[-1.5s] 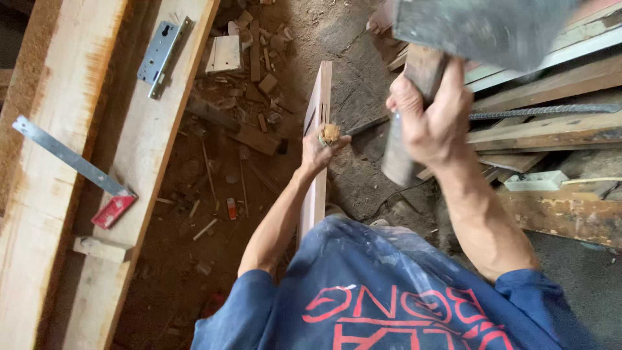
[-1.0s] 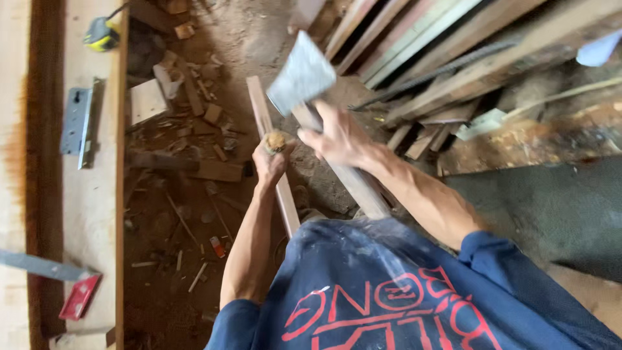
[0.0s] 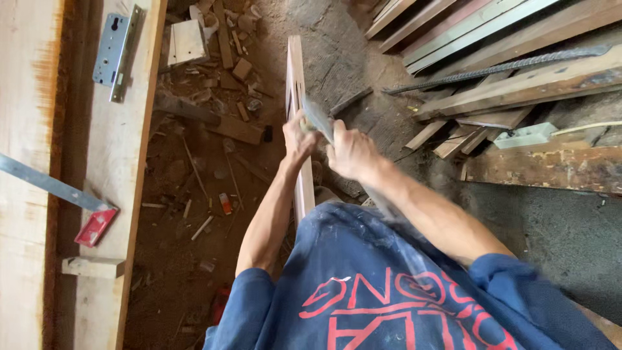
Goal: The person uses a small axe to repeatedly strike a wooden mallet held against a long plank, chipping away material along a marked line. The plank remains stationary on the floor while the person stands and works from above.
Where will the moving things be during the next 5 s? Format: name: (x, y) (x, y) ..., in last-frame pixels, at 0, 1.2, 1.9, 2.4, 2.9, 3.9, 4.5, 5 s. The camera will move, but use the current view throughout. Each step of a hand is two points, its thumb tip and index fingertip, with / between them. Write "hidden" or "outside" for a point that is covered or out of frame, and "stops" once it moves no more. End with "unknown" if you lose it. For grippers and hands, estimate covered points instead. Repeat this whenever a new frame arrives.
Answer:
small axe with wooden handle: (326, 131) (375, 115) (331, 157) (322, 166) (323, 130) (360, 111) (330, 106) (331, 123)
chisel with worn wooden handle: (306, 124) (307, 73) (306, 147) (304, 156) (300, 121) (305, 91) (299, 104) (304, 123)
left hand: (320, 127)/(314, 113) (327, 70)/(320, 63) (323, 149)/(315, 131) (323, 141)/(315, 130) (326, 126)/(311, 108) (319, 96)/(313, 90) (322, 110)/(313, 98) (321, 120)/(314, 111)
right hand: (331, 134)/(337, 121) (362, 138)/(363, 125) (325, 160)/(329, 150) (320, 167)/(327, 155) (325, 143)/(338, 149) (344, 125)/(353, 117) (327, 129)/(340, 131) (328, 143)/(333, 143)

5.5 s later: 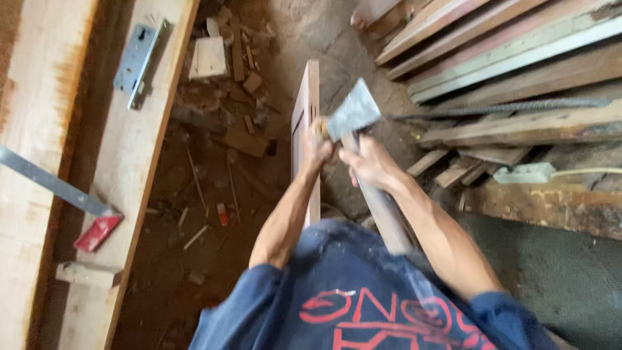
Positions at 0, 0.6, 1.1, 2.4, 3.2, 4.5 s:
small axe with wooden handle: (351, 135) (375, 147) (379, 155) (453, 121) (375, 175) (354, 134)
chisel with worn wooden handle: (322, 128) (324, 127) (325, 121) (322, 147) (324, 155) (314, 131)
left hand: (337, 134)/(333, 124) (335, 123)/(328, 116) (338, 121)/(332, 113) (335, 150)/(332, 141) (339, 146)/(335, 139) (337, 134)/(328, 126)
right hand: (342, 149)/(344, 153) (362, 163)/(366, 168) (366, 167)/(372, 172) (421, 148)/(425, 160) (364, 185)/(369, 168) (347, 154)/(345, 151)

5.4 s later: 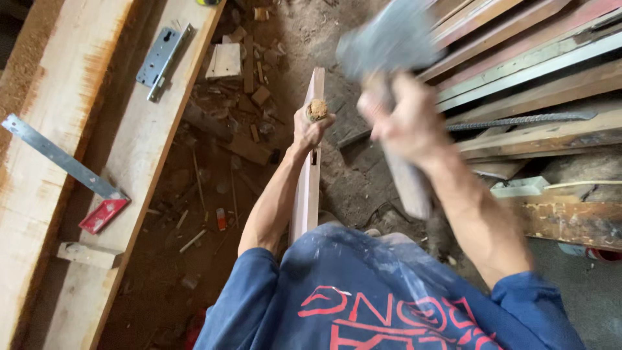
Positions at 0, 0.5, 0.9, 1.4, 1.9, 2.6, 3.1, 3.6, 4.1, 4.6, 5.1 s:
small axe with wooden handle: (379, 78) (365, 113) (343, 134) (369, 109) (412, 69) (335, 123) (399, 77) (342, 106) (357, 85) (374, 69) (358, 102)
chisel with worn wooden handle: (317, 110) (321, 122) (318, 125) (315, 120) (323, 115) (308, 119) (328, 129) (315, 112) (320, 114) (323, 105) (325, 96)
left hand: (333, 118)/(328, 114) (340, 130)/(332, 120) (339, 130)/(333, 119) (331, 125)/(325, 115) (340, 128)/(333, 116) (319, 128)/(322, 116) (336, 119)/(327, 112) (336, 114)/(328, 104) (331, 112)/(326, 107) (336, 110)/(328, 104) (334, 96)/(330, 91)
right hand: (373, 105)/(377, 96) (361, 135)/(368, 131) (338, 146)/(347, 143) (342, 111)/(347, 111) (396, 80)/(375, 87) (331, 135)/(336, 134) (375, 97)/(383, 96) (339, 118)/(346, 109) (336, 97)/(343, 97) (349, 70)/(348, 83) (347, 120)/(353, 122)

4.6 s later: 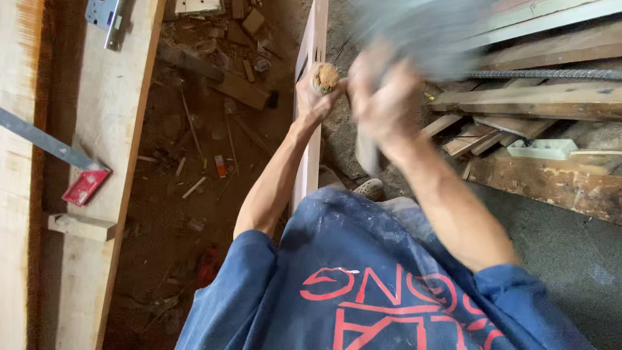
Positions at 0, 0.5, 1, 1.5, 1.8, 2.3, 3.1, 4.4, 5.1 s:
small axe with wooden handle: (394, 53) (369, 86) (376, 105) (383, 115) (384, 123) (388, 134) (444, 112) (388, 118) (406, 70)
chisel with worn wooden handle: (325, 78) (328, 67) (327, 49) (329, 46) (325, 91) (317, 82) (321, 103) (328, 17) (310, 64)
left hand: (341, 84)/(331, 76) (338, 67)/(333, 60) (339, 67)/(336, 61) (335, 48)/(333, 38) (352, 34)/(341, 44) (336, 86)/(331, 82) (339, 113)/(332, 103) (349, 27)/(338, 18) (331, 72)/(324, 69)
right hand: (361, 54)/(359, 71) (355, 110)/(362, 109) (362, 124)/(367, 121) (368, 129)/(374, 128) (371, 133)/(377, 134) (370, 152)/(376, 143) (411, 136)/(420, 143) (373, 132)/(379, 134) (387, 93)/(395, 81)

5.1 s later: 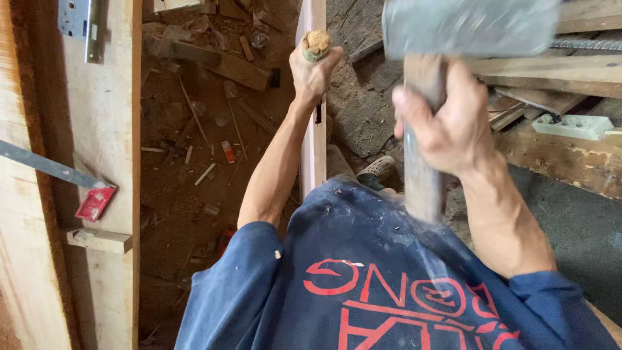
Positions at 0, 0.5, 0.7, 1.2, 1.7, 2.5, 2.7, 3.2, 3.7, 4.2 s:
small axe with wooden handle: (428, 66) (380, 24) (378, 21) (454, 25) (368, 80) (385, 93) (402, 109) (393, 106) (407, 132) (421, 168)
chisel with worn wooden handle: (315, 46) (320, 62) (323, 56) (317, 66) (330, 103) (333, 128) (328, 55) (317, 63) (310, 96) (315, 117)
left hand: (339, 54)/(331, 50) (341, 73)/(338, 66) (336, 60)/(335, 59) (334, 79)/(334, 81) (346, 99)/(338, 95) (353, 107)/(345, 104) (346, 68)/(342, 68) (343, 61)/(331, 58) (335, 92)/(326, 88) (336, 115)/(326, 108)
right hand: (404, 95)/(413, 77) (368, 53)/(379, 40) (353, 2)/(354, 2) (423, 60)/(435, 38) (359, 113)/(365, 105) (374, 122)/(380, 114) (385, 133)/(393, 134) (377, 132)/(382, 132) (387, 155)/(394, 149) (388, 196)/(398, 176)

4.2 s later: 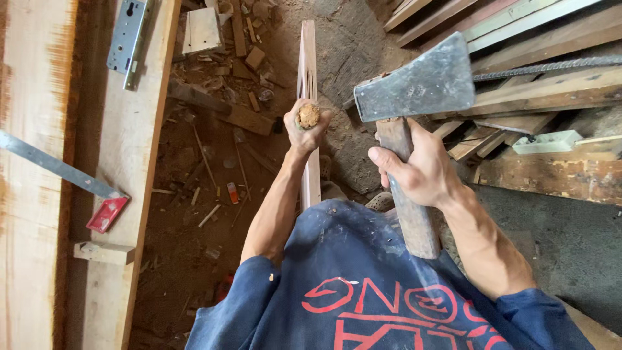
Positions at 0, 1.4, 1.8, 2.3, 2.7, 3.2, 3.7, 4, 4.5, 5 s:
small axe with wooden handle: (396, 126) (461, 67) (352, 150) (363, 105) (369, 125) (384, 133) (387, 133) (385, 150) (379, 120) (379, 120)
chisel with worn wooden handle: (308, 117) (316, 104) (319, 133) (316, 110) (320, 81) (300, 56) (302, 95) (308, 129) (312, 113) (310, 101)
left hand: (326, 113)/(318, 108) (334, 104)/(328, 101) (320, 131)/(327, 117) (329, 116)/(324, 106) (333, 92)/(329, 89) (327, 54)/(315, 55) (323, 92)/(312, 89) (327, 116)/(317, 112) (333, 114)/(319, 110) (328, 105)/(317, 97)
right hand: (370, 153)/(379, 140) (408, 99)/(419, 106) (341, 163)/(353, 150) (329, 120)/(338, 105) (356, 145)/(362, 144) (372, 151)/(377, 148) (370, 152)/(377, 141) (369, 160)/(379, 144) (362, 144)/(367, 138) (368, 138)/(374, 132)

